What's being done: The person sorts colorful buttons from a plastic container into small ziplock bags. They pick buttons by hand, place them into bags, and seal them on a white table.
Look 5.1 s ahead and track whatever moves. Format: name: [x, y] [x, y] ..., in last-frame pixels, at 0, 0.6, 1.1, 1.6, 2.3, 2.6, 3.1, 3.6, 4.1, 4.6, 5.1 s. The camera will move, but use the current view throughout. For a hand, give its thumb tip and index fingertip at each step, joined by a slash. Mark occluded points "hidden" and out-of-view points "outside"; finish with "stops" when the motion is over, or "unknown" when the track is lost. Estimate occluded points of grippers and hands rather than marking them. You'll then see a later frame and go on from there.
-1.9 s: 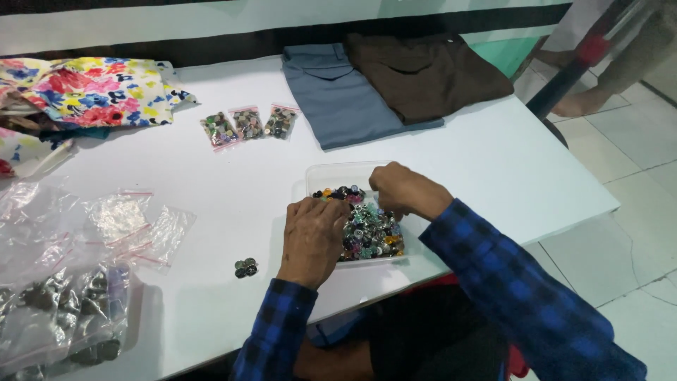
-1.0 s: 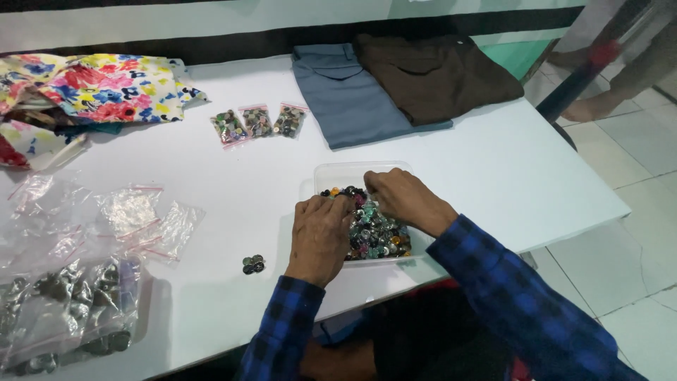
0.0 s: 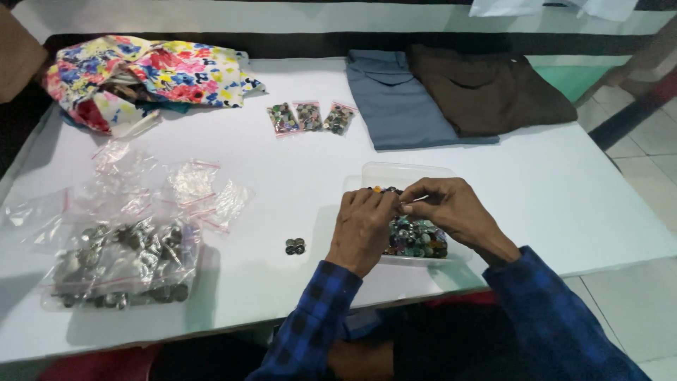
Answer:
round metallic button: [403, 203] [332, 239] [294, 260] stops
left hand: [388, 212]/[394, 209] [325, 245]/[322, 244] [281, 269]/[281, 264] [281, 265]/[275, 254] [282, 261]/[274, 251] [285, 270]/[275, 253] [369, 252]/[370, 248] [392, 237]/[394, 234] [402, 231]/[403, 232] [405, 232]/[407, 229] [411, 220]/[417, 212]
right hand: [404, 211]/[397, 197] [336, 243]/[326, 234] [293, 266]/[290, 259] [294, 261]/[296, 244] [296, 257]/[299, 241] [306, 255]/[307, 241] [435, 235]/[425, 226] [435, 231]/[432, 231] [427, 214]/[425, 213] [427, 210]/[425, 204] [431, 200]/[425, 192]

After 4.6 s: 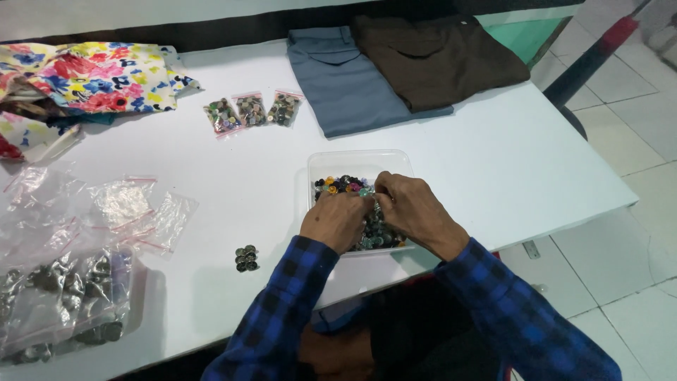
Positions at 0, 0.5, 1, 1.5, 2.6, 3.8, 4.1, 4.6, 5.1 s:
small clear ziplock bag: [171, 220] [171, 220] [171, 220] [171, 220] [171, 220] [168, 211] [173, 218] [180, 225] [203, 236]
round metallic button: hidden hidden [316, 238] [217, 300] [229, 293] hidden hidden [226, 292] [226, 292]
round metallic button: hidden [373, 184] [322, 236] [238, 297] [236, 295] hidden hidden [213, 307] [213, 307]
left hand: [358, 222]/[361, 219] [362, 210]/[368, 201] [327, 240]/[321, 229] [235, 297]/[222, 291] [231, 291]/[223, 283] [202, 304]/[184, 280] [213, 299]/[180, 276] [148, 261]/[139, 248] [183, 256]/[136, 246]
right hand: [380, 196]/[377, 190] [378, 187]/[371, 179] [341, 235]/[333, 224] [252, 289]/[248, 283] [250, 287]/[248, 273] [145, 261]/[160, 237] [174, 242]/[176, 238] [178, 243]/[176, 241] [212, 255]/[207, 246]

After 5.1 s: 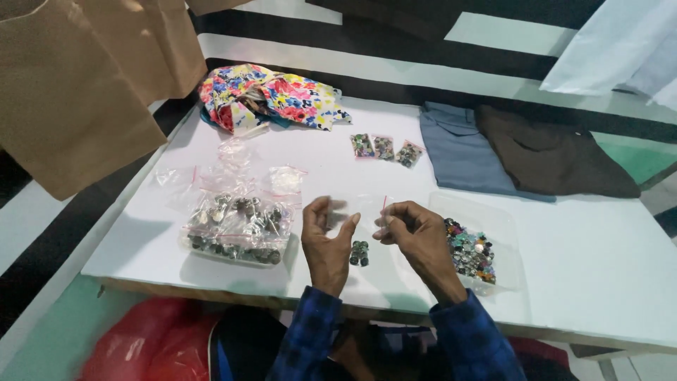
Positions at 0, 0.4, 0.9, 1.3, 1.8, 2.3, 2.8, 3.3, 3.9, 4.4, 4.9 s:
small clear ziplock bag: [362, 211] [370, 214] [375, 227] [377, 247] [365, 282] [337, 251] [339, 255] [341, 253] [335, 252] stops
left hand: [358, 215]/[330, 197] [382, 226]/[382, 221] [362, 232]/[370, 226] [370, 245]/[381, 246] [363, 271]/[363, 274] [330, 241]/[333, 243] [336, 255]/[339, 249] [340, 253]/[344, 245] [334, 251]/[335, 245] [330, 247]/[332, 242] [334, 242]/[332, 240]
right hand: [385, 219]/[379, 213] [387, 223]/[377, 222] [389, 240]/[372, 228] [396, 253]/[383, 244] [382, 275]/[382, 274] [376, 249]/[367, 231] [371, 265]/[366, 253] [368, 245]/[361, 229] [374, 235]/[366, 223] [375, 239]/[373, 230] [363, 228]/[355, 217]

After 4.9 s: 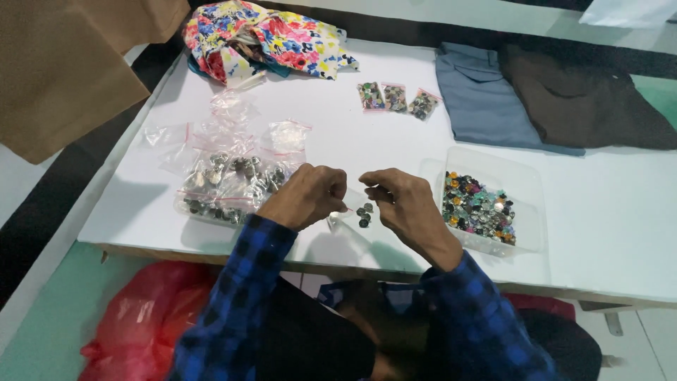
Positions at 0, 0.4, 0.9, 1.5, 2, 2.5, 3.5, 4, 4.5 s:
small clear ziplock bag: [341, 212] [339, 212] [340, 212] [335, 208] [339, 210] [355, 197] [368, 184] [367, 185] [359, 203]
cluster of dark metallic buttons: [365, 214] [361, 208] [352, 195] hidden hidden hidden hidden hidden hidden
round metallic button: [364, 223] [364, 223] [364, 223] [373, 205] hidden hidden hidden hidden hidden
left hand: [341, 206]/[338, 204] [337, 208]/[337, 204] [338, 206]/[338, 203] [330, 204]/[331, 201] [341, 203]/[340, 202] [368, 174]/[347, 158] [369, 196]/[347, 158] [367, 193]/[341, 151] [358, 179]/[356, 177]
right hand: [371, 192]/[363, 179] [362, 207]/[358, 199] [356, 192]/[347, 177] [372, 209]/[369, 198] [354, 192]/[357, 167] [368, 188]/[376, 153] [390, 168]/[392, 167] [384, 167]/[387, 168] [368, 179]/[370, 175]

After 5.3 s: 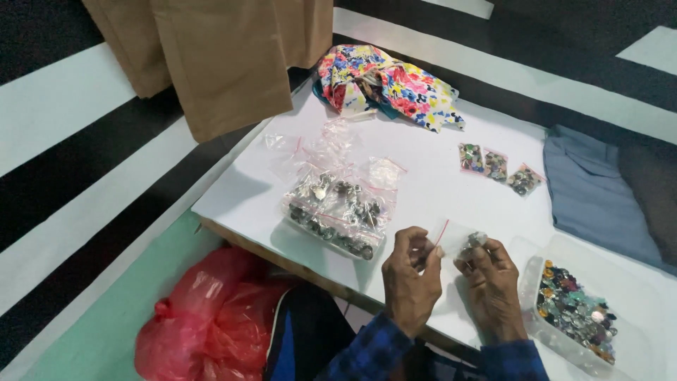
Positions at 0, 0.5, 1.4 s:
small clear ziplock bag: [461, 242] [390, 235] [358, 219]
left hand: [441, 251]/[427, 235] [378, 259]/[356, 247] [377, 237]/[362, 225]
right hand: [476, 249]/[480, 242] [414, 228]/[417, 219] [372, 220]/[368, 195]

